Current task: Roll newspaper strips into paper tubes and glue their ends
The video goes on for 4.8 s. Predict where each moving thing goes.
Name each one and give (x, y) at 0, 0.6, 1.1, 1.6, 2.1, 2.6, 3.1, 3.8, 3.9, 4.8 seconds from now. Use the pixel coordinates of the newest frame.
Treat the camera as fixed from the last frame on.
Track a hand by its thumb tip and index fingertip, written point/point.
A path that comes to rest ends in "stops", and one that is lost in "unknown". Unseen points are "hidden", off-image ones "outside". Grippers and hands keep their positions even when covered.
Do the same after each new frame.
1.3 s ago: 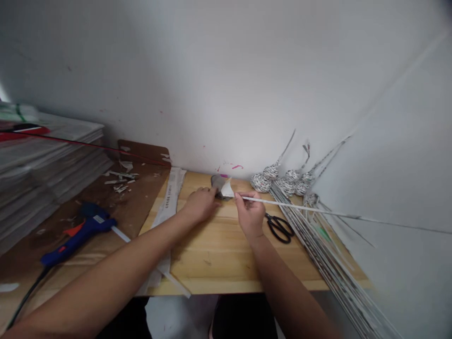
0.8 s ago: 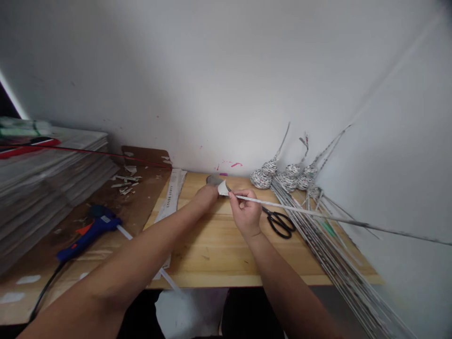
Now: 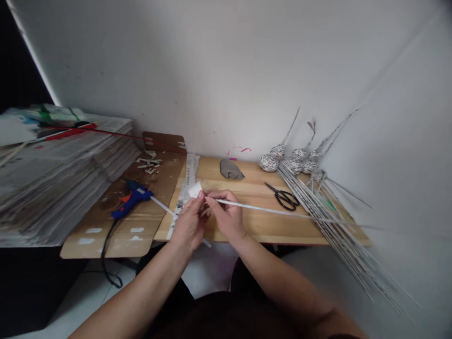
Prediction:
rolled newspaper tube: (265, 210) (229, 221) (217, 249) (206, 250) (196, 239) (217, 262) (222, 270) (209, 265) (208, 272) (209, 259)
left hand: (203, 191)/(205, 195) (170, 195)/(174, 195) (165, 201)/(169, 202) (162, 200)/(168, 203) (159, 200)/(170, 206) (164, 201)/(175, 208) (170, 203)/(181, 211) (150, 199)/(161, 209) (148, 199)/(159, 209) (132, 196)/(148, 205)
right hand: (209, 199)/(212, 198) (238, 227)/(233, 224) (224, 252)/(217, 265) (210, 248)/(206, 269) (196, 240)/(197, 251) (197, 234)/(197, 248) (195, 235)/(198, 251) (208, 255)/(207, 285) (211, 257)/(209, 294) (220, 273)/(221, 279)

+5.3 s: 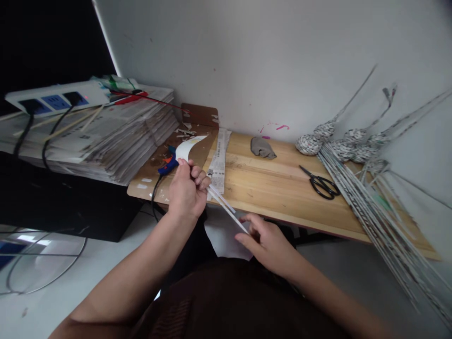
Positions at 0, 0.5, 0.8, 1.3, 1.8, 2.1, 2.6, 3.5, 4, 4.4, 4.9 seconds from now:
rolled newspaper tube: (237, 221) (244, 226) (230, 208) (227, 205) (231, 206) (231, 205) (232, 203) (246, 215) (245, 219) (233, 203) (233, 206)
left hand: (180, 156)/(191, 163) (194, 157)/(203, 165) (197, 158)/(208, 167) (203, 163)/(212, 170) (210, 165)/(215, 171) (214, 166)/(214, 172) (220, 172)/(216, 175) (219, 174)/(219, 176) (219, 174)/(221, 179) (221, 178)/(223, 178) (222, 182)/(221, 182)
right hand: (239, 231)/(237, 229) (239, 214)/(228, 229) (228, 212)/(228, 222) (227, 211)/(231, 220) (230, 204)/(226, 220) (230, 206)/(226, 216) (232, 204)/(229, 214) (237, 198)/(233, 216) (234, 199)/(233, 216) stops

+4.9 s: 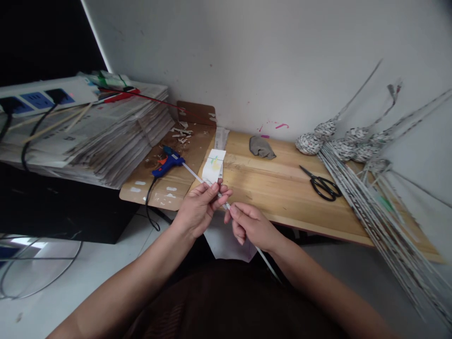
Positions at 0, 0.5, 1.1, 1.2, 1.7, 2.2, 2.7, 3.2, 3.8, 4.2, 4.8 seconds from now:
rolled newspaper tube: (232, 211) (231, 207) (232, 213) (240, 225) (240, 220) (238, 221) (238, 218) (237, 226) (241, 223) (243, 225) (239, 221)
left hand: (220, 185)/(219, 185) (218, 183)/(220, 184) (217, 181)/(218, 181) (217, 180)/(218, 181) (199, 171)/(203, 171) (202, 171)/(205, 171) (205, 173)/(206, 174) (209, 176)/(211, 177) (204, 174)/(206, 175) (208, 177)/(210, 177) (217, 182)/(219, 184)
right hand: (231, 206)/(228, 221) (230, 209)/(231, 217) (232, 212)/(232, 227) (236, 209)/(233, 231) (259, 234)/(258, 262) (255, 232)/(255, 259) (257, 233)/(255, 262) (251, 234)/(256, 264) (259, 238)/(257, 264) (249, 232)/(243, 236) (239, 225)/(238, 235)

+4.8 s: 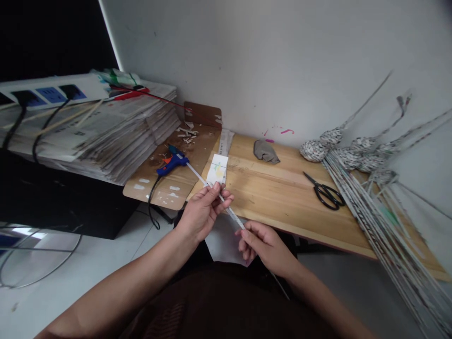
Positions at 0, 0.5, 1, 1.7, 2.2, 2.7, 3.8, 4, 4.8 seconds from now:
rolled newspaper tube: (240, 225) (239, 219) (248, 233) (249, 236) (238, 222) (238, 220) (244, 233) (248, 238) (239, 230)
left hand: (220, 185)/(222, 187) (226, 189)/(228, 190) (229, 197)/(224, 197) (228, 196)/(226, 198) (230, 198)/(227, 200) (230, 197)/(226, 200) (232, 202)/(228, 203) (232, 203)/(230, 205) (225, 198)/(225, 199)
right hand: (241, 229)/(238, 238) (237, 220)/(237, 227) (238, 214)/(234, 229) (238, 215)/(234, 232) (234, 218)/(232, 232) (232, 217)/(231, 226) (230, 214)/(231, 219) (233, 209)/(231, 223) (226, 210)/(225, 217)

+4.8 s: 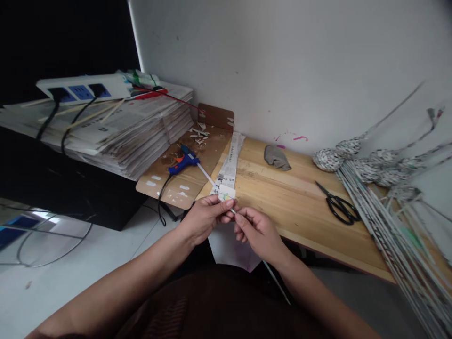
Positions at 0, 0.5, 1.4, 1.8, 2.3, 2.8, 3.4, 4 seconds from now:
rolled newspaper tube: (249, 236) (245, 241) (235, 240) (227, 237) (192, 238) (180, 243) (199, 231) (199, 232)
blue hot glue gun: (186, 161) (186, 161) (186, 161) (186, 161) (186, 161) (186, 156) (216, 163) (234, 185)
left hand: (236, 202)/(236, 204) (231, 203)/(228, 206) (219, 200)/(218, 207) (207, 200)/(208, 204) (172, 202)/(176, 204) (158, 205)/(163, 207) (163, 190)/(168, 191) (174, 184)/(178, 183)
right hand: (236, 214)/(234, 222) (229, 215)/(228, 224) (222, 211)/(220, 226) (212, 210)/(209, 225) (183, 185)/(181, 186) (178, 166)/(182, 168) (209, 176)/(210, 180) (226, 197)/(211, 203)

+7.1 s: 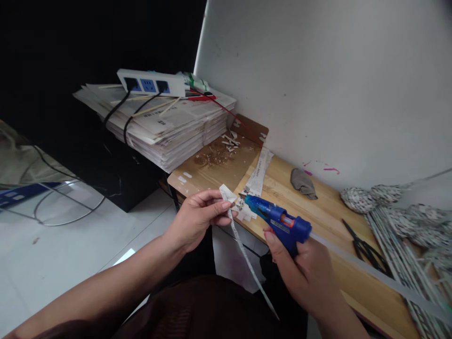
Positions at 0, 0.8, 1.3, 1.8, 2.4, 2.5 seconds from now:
rolled newspaper tube: (246, 257) (228, 249) (236, 252) (249, 252) (274, 232) (276, 235)
blue hot glue gun: hidden (230, 163) (218, 162) (218, 166) stops
left hand: (232, 203)/(230, 199) (214, 205)/(209, 207) (222, 203)/(217, 204) (233, 200)/(229, 200) (264, 216)/(258, 215) (267, 218)/(260, 217)

